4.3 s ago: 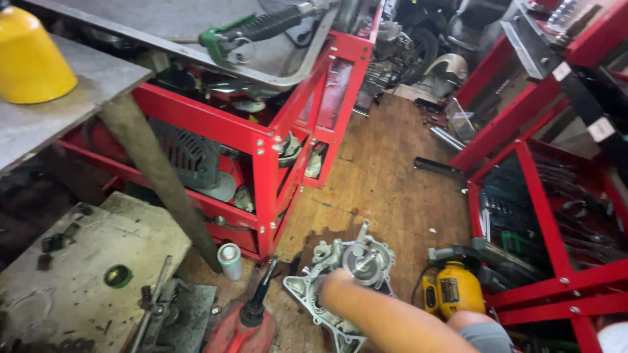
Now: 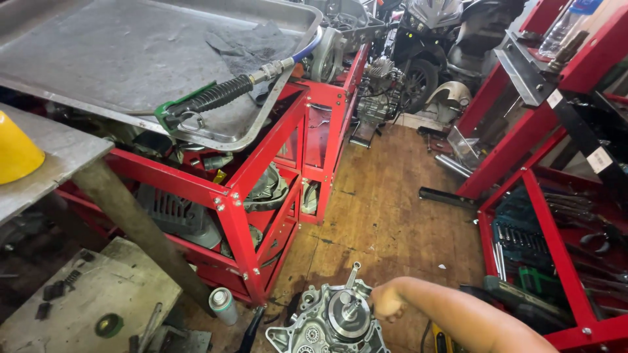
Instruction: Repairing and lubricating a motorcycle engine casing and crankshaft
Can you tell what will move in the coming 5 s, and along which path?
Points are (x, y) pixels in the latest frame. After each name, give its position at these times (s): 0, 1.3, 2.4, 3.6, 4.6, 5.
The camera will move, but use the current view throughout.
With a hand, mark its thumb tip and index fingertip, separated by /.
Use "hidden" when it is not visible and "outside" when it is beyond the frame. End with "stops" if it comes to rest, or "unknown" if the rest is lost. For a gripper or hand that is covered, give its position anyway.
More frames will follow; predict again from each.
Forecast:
grey-blue cloth: hidden hidden outside (357, 307) (447, 246) (440, 243)
right hand: (385, 319)/(389, 321) (381, 315)/(387, 319) (384, 314)/(385, 316) (392, 321)/(376, 323) (457, 243)/(465, 233) (449, 239)/(455, 228)

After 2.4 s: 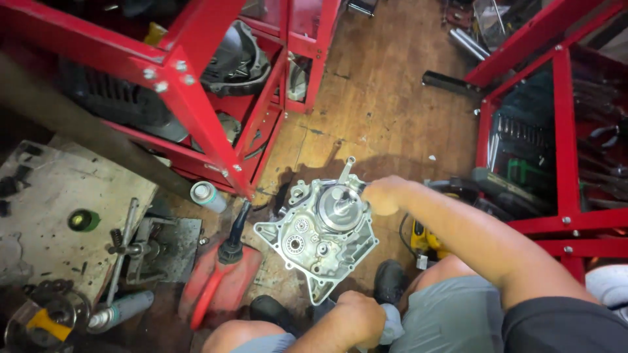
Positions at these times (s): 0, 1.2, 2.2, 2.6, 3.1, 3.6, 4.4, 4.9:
grey-blue cloth: (390, 324) (350, 209) (454, 138) (447, 135) (441, 135) stops
left hand: outside (379, 207)/(351, 204) (359, 205)/(353, 205) (357, 204)/(352, 204) (357, 205)/(352, 204) (356, 205)/(351, 203) (332, 252)/(329, 250) (301, 250)/(300, 237)
right hand: (372, 206)/(372, 206) (389, 223)/(370, 224) (467, 134)/(479, 123) (459, 130)/(469, 117) (452, 130)/(462, 115) (450, 129)/(458, 118) stops

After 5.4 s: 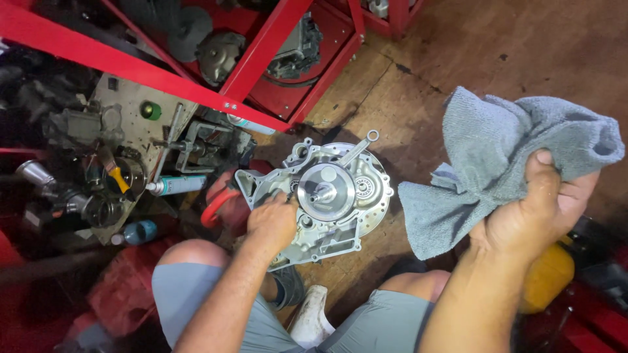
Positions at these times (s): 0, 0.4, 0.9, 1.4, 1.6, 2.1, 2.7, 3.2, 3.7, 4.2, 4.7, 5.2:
left hand: (284, 218)/(296, 201) (282, 217)/(296, 195) (276, 223)/(281, 218) (276, 221)/(281, 221) (279, 223)/(280, 228) (281, 222)/(278, 229) (278, 221)/(280, 222) (276, 216)/(280, 222) (275, 220)/(283, 220) (277, 224)/(281, 229) (279, 226)/(283, 226) (279, 225)/(282, 231)

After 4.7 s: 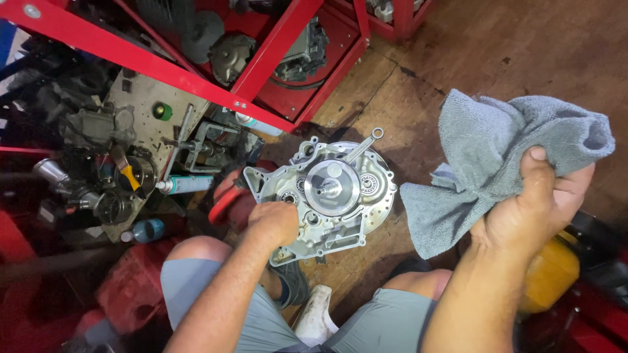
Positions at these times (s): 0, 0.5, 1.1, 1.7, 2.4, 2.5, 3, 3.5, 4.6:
grey-blue cloth: (502, 160) (499, 160) (502, 160) (500, 161) (500, 163) (499, 163) (488, 168) (433, 193) (231, 160)
steel crankshaft with connecting rod: (333, 185) (333, 185) (333, 185) (333, 185) (333, 185) (333, 185) (333, 185) (333, 185) (347, 191)
left hand: (283, 224)/(287, 225) (284, 223)/(286, 230) (295, 214)/(297, 211) (289, 213)/(296, 214) (289, 214)/(296, 211) (289, 214)/(299, 208) (288, 215)/(295, 216) (282, 220)/(284, 208) (232, 179)/(225, 165)
right hand: (532, 154)/(563, 132) (530, 153)/(557, 131) (531, 154)/(563, 130) (529, 155)/(562, 129) (530, 156)/(565, 129) (530, 156)/(566, 130) (519, 160)/(548, 137) (454, 193)/(494, 166) (401, 134)/(398, 132)

